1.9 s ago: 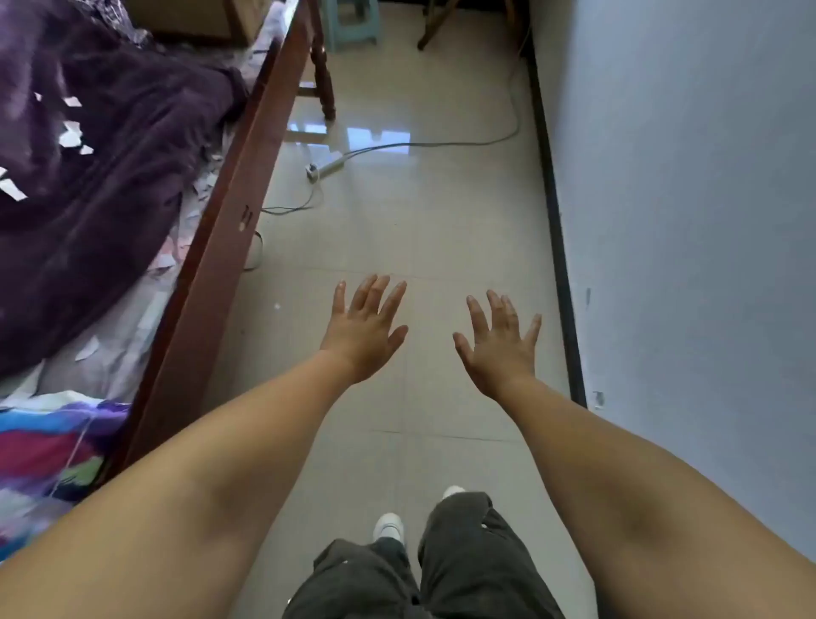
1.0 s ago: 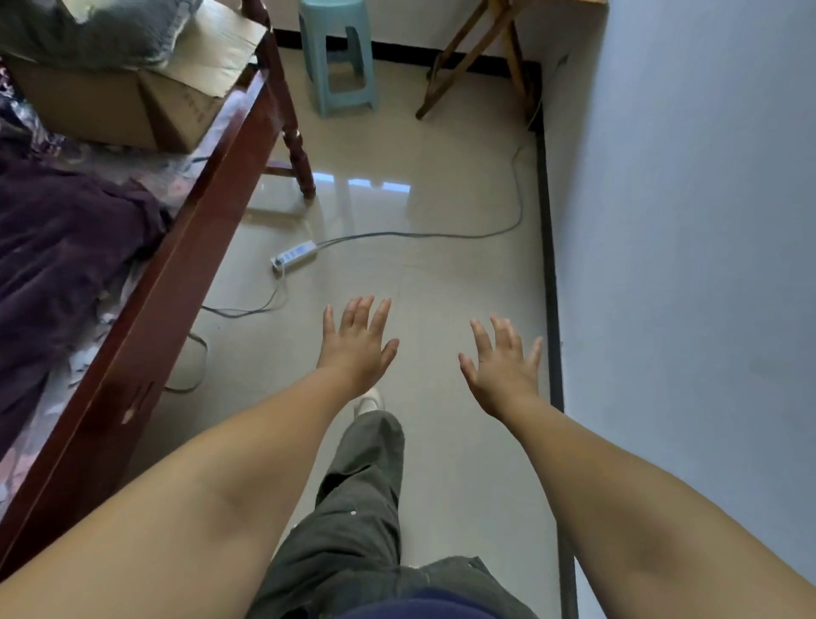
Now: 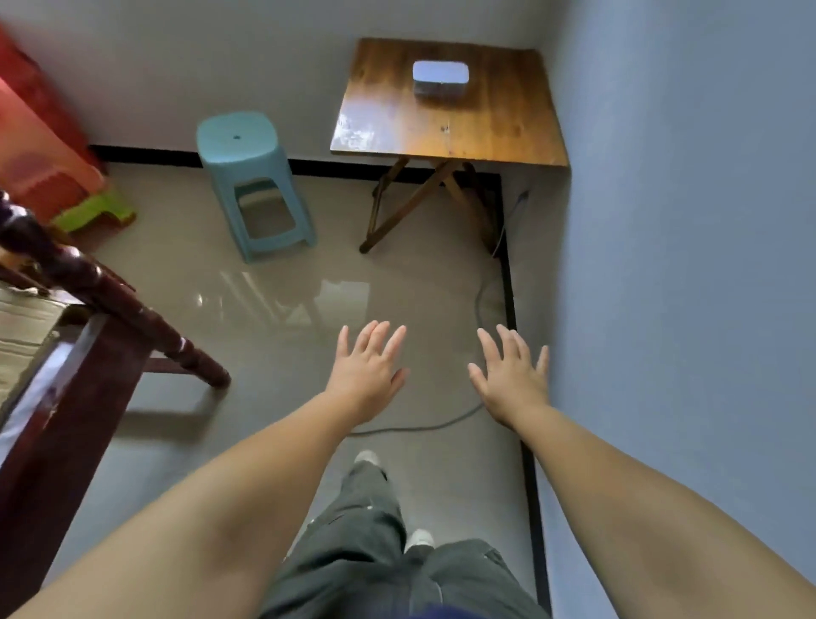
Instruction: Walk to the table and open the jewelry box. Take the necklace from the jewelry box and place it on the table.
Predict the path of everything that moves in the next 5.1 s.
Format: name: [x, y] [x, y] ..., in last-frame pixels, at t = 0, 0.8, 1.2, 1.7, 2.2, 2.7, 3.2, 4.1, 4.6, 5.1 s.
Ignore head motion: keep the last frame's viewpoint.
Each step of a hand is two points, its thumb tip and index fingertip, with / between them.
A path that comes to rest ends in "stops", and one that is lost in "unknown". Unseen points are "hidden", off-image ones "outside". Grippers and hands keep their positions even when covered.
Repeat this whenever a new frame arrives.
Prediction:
silver necklace with white pendant: hidden hidden hidden hidden hidden [423, 75] [423, 75] [427, 65] [450, 25] [444, 108]
left hand: [405, 362]/[400, 320] [422, 135]/[418, 114] [423, 97]/[414, 83] [422, 91]/[410, 80] [426, 82]/[417, 74] [414, 83]/[415, 79] [415, 73]/[416, 64] [420, 62]/[421, 66] [447, 42]/[451, 49] [430, 123]/[440, 125]
right hand: [474, 360]/[483, 326] [481, 143]/[488, 129] [472, 101]/[477, 92] [444, 91]/[443, 80] [448, 74]/[446, 69] [468, 47]/[468, 46] [452, 49]/[451, 49] [432, 62]/[433, 61] [453, 2]/outside [446, 78]/[445, 74]

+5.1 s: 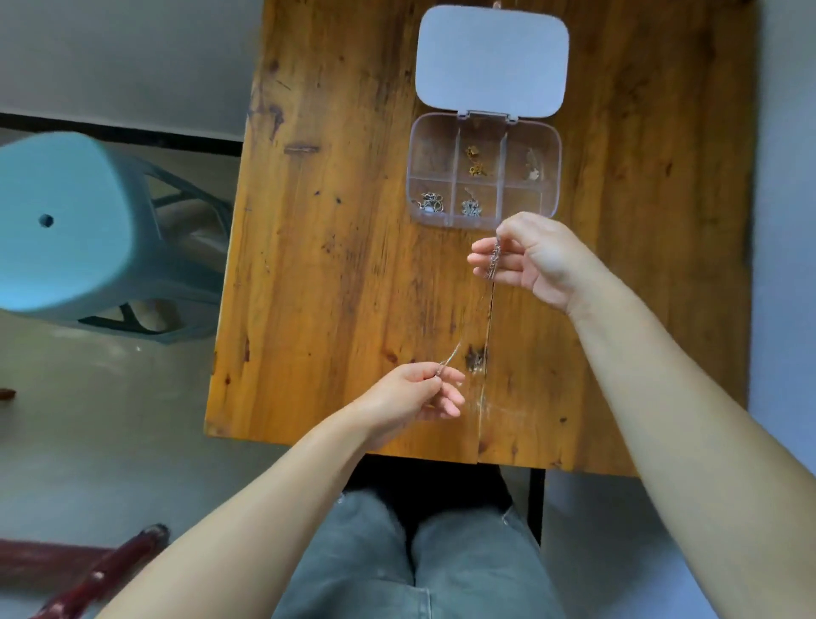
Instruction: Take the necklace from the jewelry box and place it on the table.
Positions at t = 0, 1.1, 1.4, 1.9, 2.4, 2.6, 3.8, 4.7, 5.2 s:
silver necklace with white pendant: [479, 313] [435, 335] stops
gold necklace with red pendant: [476, 163] [476, 163] [467, 156] [530, 160] [502, 345] stops
thin necklace with flower pendant: [533, 167] [533, 167] [533, 167] [533, 167] [533, 167] [533, 167] [534, 160] [580, 339] [569, 344]
left hand: [438, 380]/[463, 379] [448, 189]/[445, 191] [456, 199]/[441, 209] [517, 186]/[518, 187] [515, 291]/[482, 296] [519, 296]/[500, 289] [496, 211]/[491, 188] [589, 294]/[565, 287] [579, 285]/[579, 290]
right hand: [496, 234]/[495, 234] [477, 140]/[472, 129] [479, 146]/[475, 144] [554, 137]/[542, 142] [509, 381]/[503, 380] [508, 382]/[505, 386] [543, 150]/[532, 154] [574, 386]/[568, 379] [571, 379]/[565, 366]

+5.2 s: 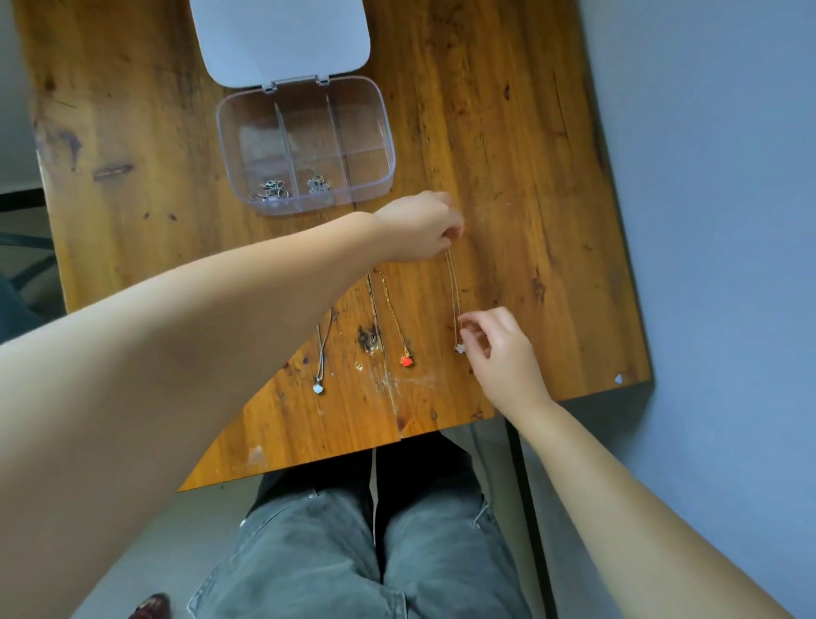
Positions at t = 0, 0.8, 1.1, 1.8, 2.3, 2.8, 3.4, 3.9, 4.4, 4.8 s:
silver necklace with round pale pendant: [272, 190] [272, 190] [271, 202] [509, 251] [501, 287] [502, 303] stops
thin silver necklace with small charm: [318, 184] [318, 184] [318, 184] [318, 184] [318, 184] [318, 184] [335, 164] [355, 142] [523, 258] [575, 265]
left hand: [448, 234]/[453, 238] [251, 202]/[246, 188] [255, 204]/[244, 183] [462, 216]/[446, 227] [492, 225]/[492, 228] [316, 196]/[314, 168] [285, 199]/[287, 201] [358, 178]/[371, 190] [509, 203]/[535, 202] [540, 183]/[564, 187]
right hand: [464, 329]/[458, 318] [248, 190]/[269, 205] [266, 186]/[255, 189] [541, 281]/[545, 275] [505, 350]/[499, 336] [441, 191]/[424, 186] [325, 205]/[316, 200] [361, 97]/[347, 94] [529, 267]/[498, 261] [595, 313]/[589, 309]

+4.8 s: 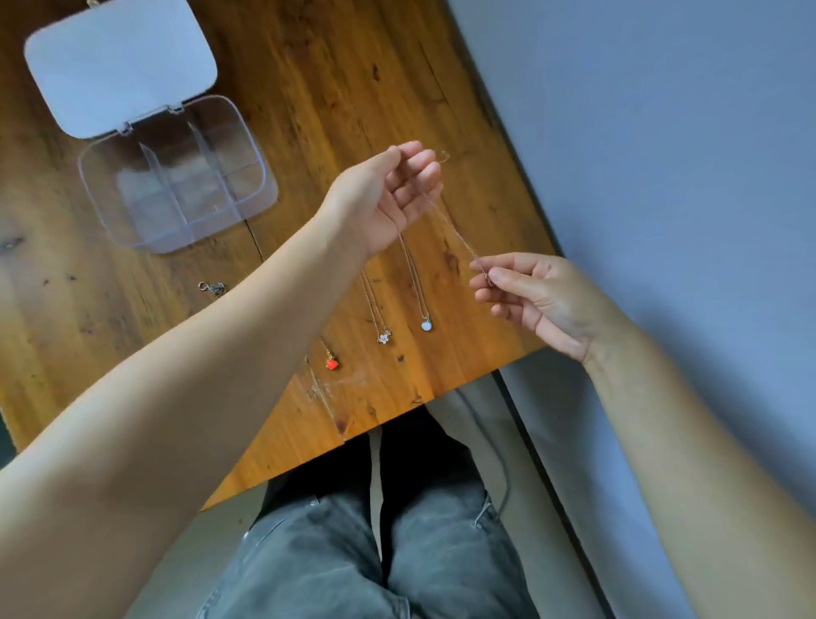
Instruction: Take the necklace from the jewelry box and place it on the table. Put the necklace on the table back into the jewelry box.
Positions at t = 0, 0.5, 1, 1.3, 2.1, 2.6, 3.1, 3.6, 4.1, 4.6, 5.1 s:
silver necklace with white pendant: [214, 290] [214, 290] [214, 290] [214, 290] [199, 344] [97, 156] [140, 186] [146, 190] stops
gold necklace with red pendant: [326, 354] [326, 354] [326, 354] [326, 354] [326, 354] [326, 354] [326, 354] [326, 354] [296, 297] [138, 136] [189, 169]
thin silver necklace with small charm: [455, 230] [458, 228] [438, 224] stops
left hand: [399, 156]/[423, 154] [425, 147]/[439, 159] [393, 171]/[396, 162] [239, 258]/[249, 259] [227, 387]/[227, 391] [67, 159]/[71, 169] [103, 177]/[104, 181] [332, 353]/[319, 344] [315, 351]/[317, 346] [114, 148]/[121, 143] [150, 160]/[160, 159]
right hand: [486, 273]/[472, 271] [496, 297]/[492, 299] [488, 276]/[488, 280] [347, 258]/[339, 266] [184, 283]/[188, 291] [69, 102]/[70, 105] [122, 153]/[123, 158] [280, 273]/[285, 258] [271, 256]/[270, 262] [131, 73]/[119, 75] [189, 108]/[181, 113]

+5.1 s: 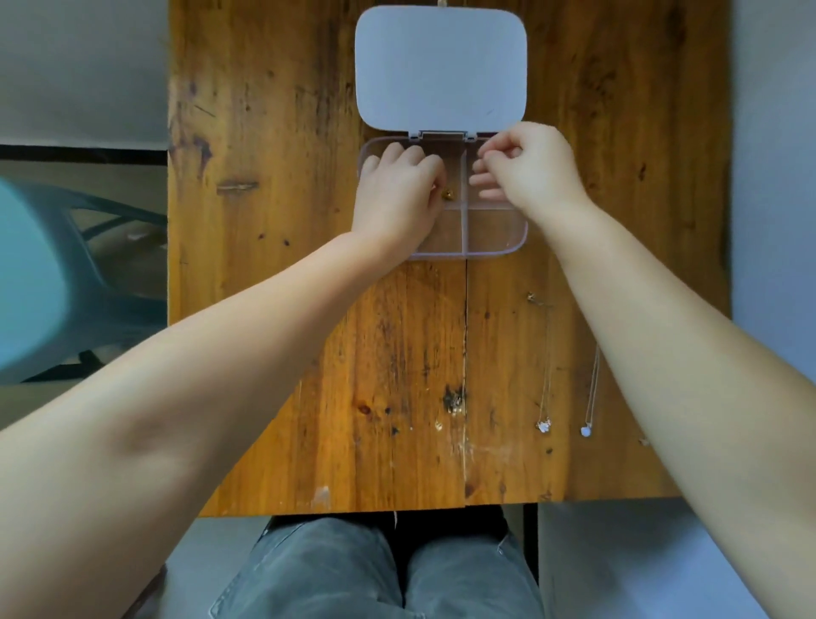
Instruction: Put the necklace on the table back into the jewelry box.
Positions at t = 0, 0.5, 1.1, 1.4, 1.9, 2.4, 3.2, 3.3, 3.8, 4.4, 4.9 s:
silver necklace with round pale pendant: [593, 387] [593, 387] [593, 387] [636, 353] [385, 217] [379, 236] stops
thin silver necklace with small charm: [644, 442] [644, 442] [644, 442] [644, 442] [644, 442] [644, 442] [644, 442] [703, 395] [668, 327] [449, 229] [453, 240]
left hand: [430, 179]/[433, 177] [566, 376]/[561, 374] [569, 430]/[590, 420] [557, 369]/[568, 369] [361, 232]/[369, 232] [433, 268]/[435, 269] [635, 428]/[645, 411] [636, 426]/[647, 408] [563, 347]/[560, 351] [436, 222]/[433, 223] [538, 301]/[551, 274]
right hand: [494, 150]/[481, 149] [622, 367]/[608, 367] [593, 312]/[593, 310] [630, 274]/[625, 280] [411, 181]/[404, 185] [511, 199]/[501, 198] [635, 295]/[645, 284] [636, 295]/[638, 290] [653, 229]/[652, 226] [458, 202]/[450, 201] [574, 381]/[562, 369]

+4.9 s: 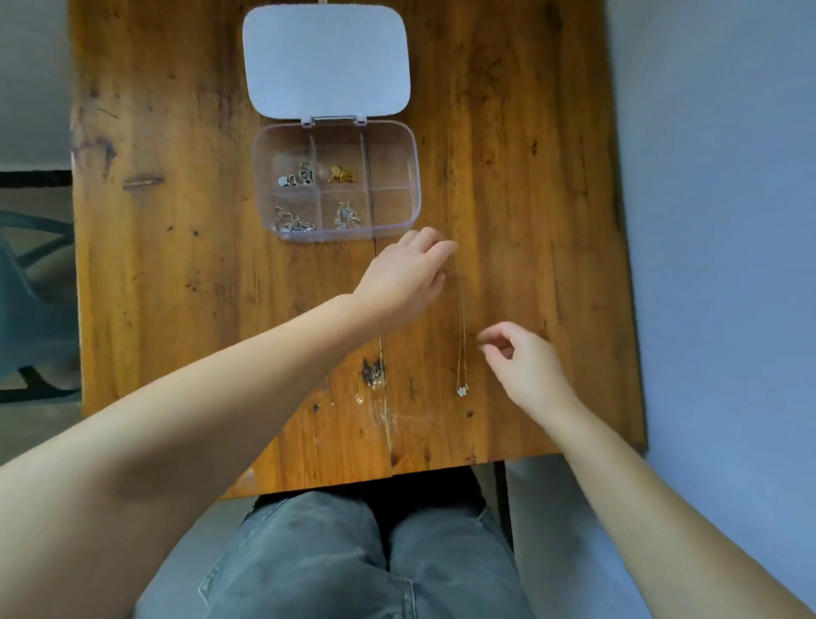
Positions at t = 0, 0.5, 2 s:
left hand: [439, 268]/[450, 242] [445, 259]/[440, 258] [363, 154]/[370, 142]
right hand: [483, 343]/[473, 334] [457, 388]/[468, 377] [493, 206]/[491, 199]

